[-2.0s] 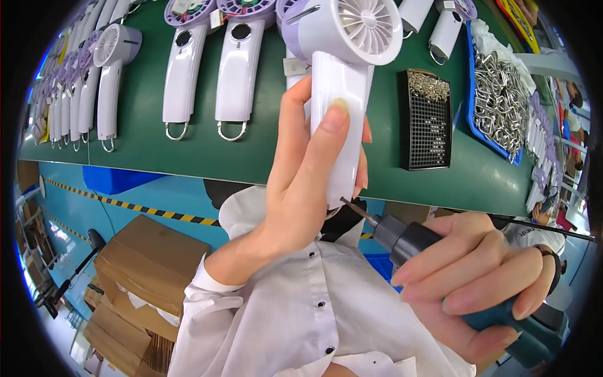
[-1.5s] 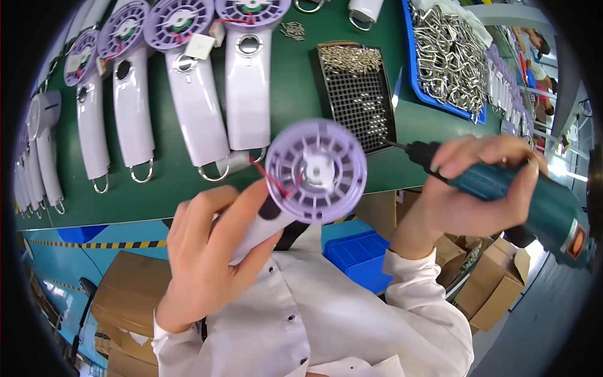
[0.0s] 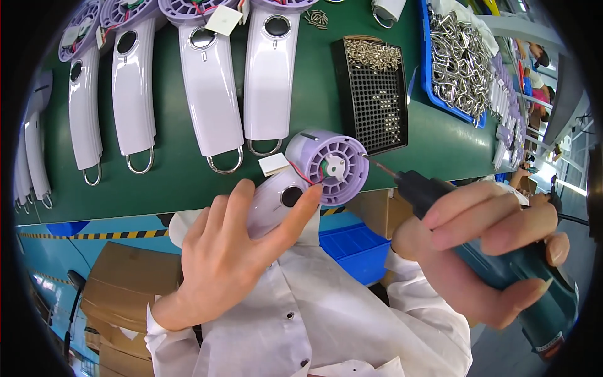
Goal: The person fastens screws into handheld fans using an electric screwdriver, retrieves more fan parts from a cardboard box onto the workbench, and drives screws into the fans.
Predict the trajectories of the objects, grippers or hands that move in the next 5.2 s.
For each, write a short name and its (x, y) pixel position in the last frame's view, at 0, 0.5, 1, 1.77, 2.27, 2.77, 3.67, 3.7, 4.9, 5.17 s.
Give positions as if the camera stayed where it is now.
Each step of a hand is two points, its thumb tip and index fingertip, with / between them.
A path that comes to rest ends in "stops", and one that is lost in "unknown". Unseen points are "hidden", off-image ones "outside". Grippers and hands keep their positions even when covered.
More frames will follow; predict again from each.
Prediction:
teal electric screwdriver: (490, 259) (488, 228) (511, 231) (502, 179) (509, 202) (488, 254) (497, 265) (501, 255) (499, 239) (495, 231)
lilac handheld fan: (285, 196) (287, 196) (285, 193) (278, 188) (283, 188) (292, 185) (291, 188) (291, 187) (293, 182) (299, 182)
left hand: (257, 219)/(310, 186) (251, 223)/(312, 189) (250, 222)/(310, 181) (252, 219)/(306, 177) (255, 216)/(308, 175) (254, 219)/(314, 173) (257, 219)/(318, 176) stops
right hand: (525, 321)/(559, 244) (512, 251)/(525, 180) (545, 267)/(565, 203) (519, 164)/(513, 144) (542, 204)/(543, 171) (542, 304)/(561, 201) (517, 323)/(543, 258) (529, 296)/(550, 235) (551, 313)/(578, 232) unknown

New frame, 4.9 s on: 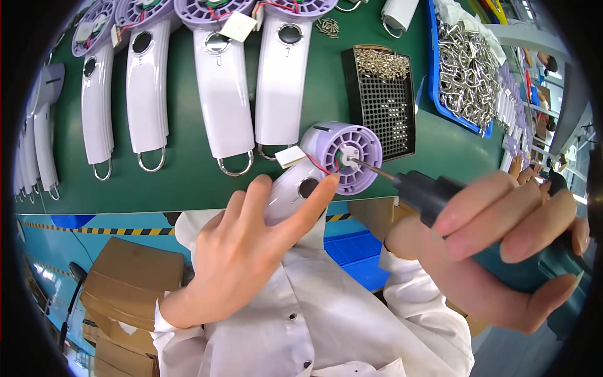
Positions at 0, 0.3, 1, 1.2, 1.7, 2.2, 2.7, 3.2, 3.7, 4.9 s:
teal electric screwdriver: (499, 247) (494, 237) (505, 260) (528, 283) (534, 219) (520, 204) (509, 185) (515, 182) (519, 202) (470, 308)
lilac handheld fan: (301, 187) (305, 187) (305, 182) (290, 210) (61, 122) (65, 109) stops
lilac handheld fan: (43, 127) (43, 127) (43, 127) (43, 127) (43, 127) (43, 127) hidden (40, 135) (216, 80) (309, 81)
left hand: (263, 221)/(324, 179) (271, 221)/(327, 182) (282, 219)/(328, 176) (270, 237)/(297, 198) (86, 121)/(56, 117) unknown

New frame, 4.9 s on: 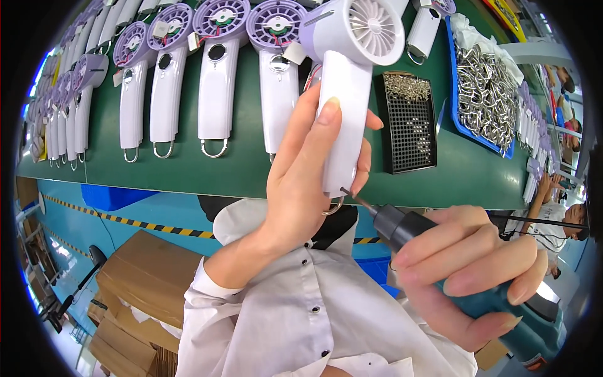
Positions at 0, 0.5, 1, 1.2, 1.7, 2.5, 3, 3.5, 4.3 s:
teal electric screwdriver: (476, 283) (522, 235) (514, 187) (516, 184) (526, 214) (499, 212) (501, 218) (511, 185) (520, 198)
lilac handheld fan: (346, 99) (371, 141) (322, 200) (326, 203) (335, 200) (338, 200) (343, 200) (329, 187) (334, 185)
left hand: (326, 101)/(352, 87) (349, 180)/(348, 115) (298, 222)/(343, 201) (299, 220)/(347, 201) (301, 217)/(355, 196) (303, 217)/(362, 196) (304, 215)/(367, 196) (302, 209)/(352, 182) (308, 207)/(356, 180)
right hand: (502, 336)/(522, 275) (552, 260)/(547, 222) (526, 164)/(515, 148) (525, 161)/(514, 148) (557, 229)/(552, 186) (513, 216)/(516, 175) (519, 273)/(535, 202) (534, 180)/(526, 149) (555, 210)/(545, 167)

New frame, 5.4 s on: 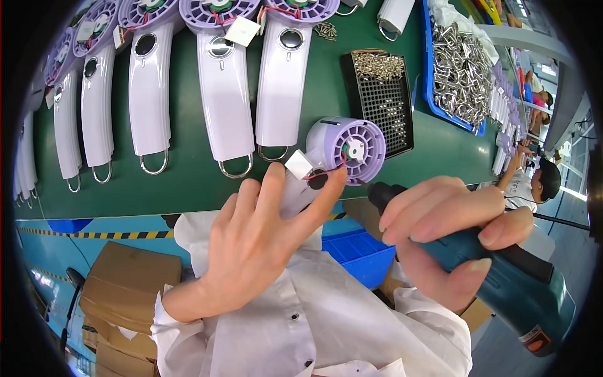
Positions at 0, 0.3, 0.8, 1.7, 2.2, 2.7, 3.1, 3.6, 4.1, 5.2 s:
teal electric screwdriver: (476, 259) (511, 237) (511, 171) (502, 237) (500, 221) (518, 265) (529, 226) (473, 127) (477, 38) hidden
lilac handheld fan: (309, 179) (309, 181) (301, 183) (311, 179) (311, 173) (309, 187) (34, 139) (43, 127) hidden hidden
left hand: (289, 205)/(335, 173) (274, 211)/(332, 174) (274, 210)/(328, 177) (286, 207)/(336, 174) (290, 215)/(334, 173) (304, 207)/(338, 167) unknown
right hand: (472, 294)/(495, 229) (545, 271)/(556, 215) (516, 145)/(499, 129) (566, 287)/(588, 179) (519, 214)/(522, 152) (518, 257)/(527, 199) (534, 192)/(526, 182) (464, 135)/(483, 135) (485, 62)/(492, 42) (324, 208)/(323, 197)

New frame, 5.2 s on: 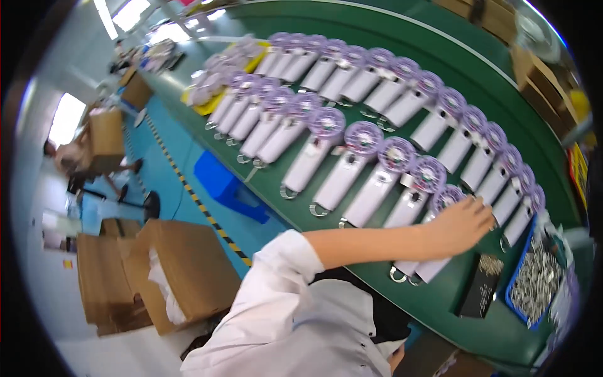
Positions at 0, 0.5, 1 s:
left hand: (479, 236)/(489, 220) (527, 245)/(541, 220) (540, 251)/(552, 227)
right hand: (391, 348)/(396, 340) (400, 345)/(404, 339) outside

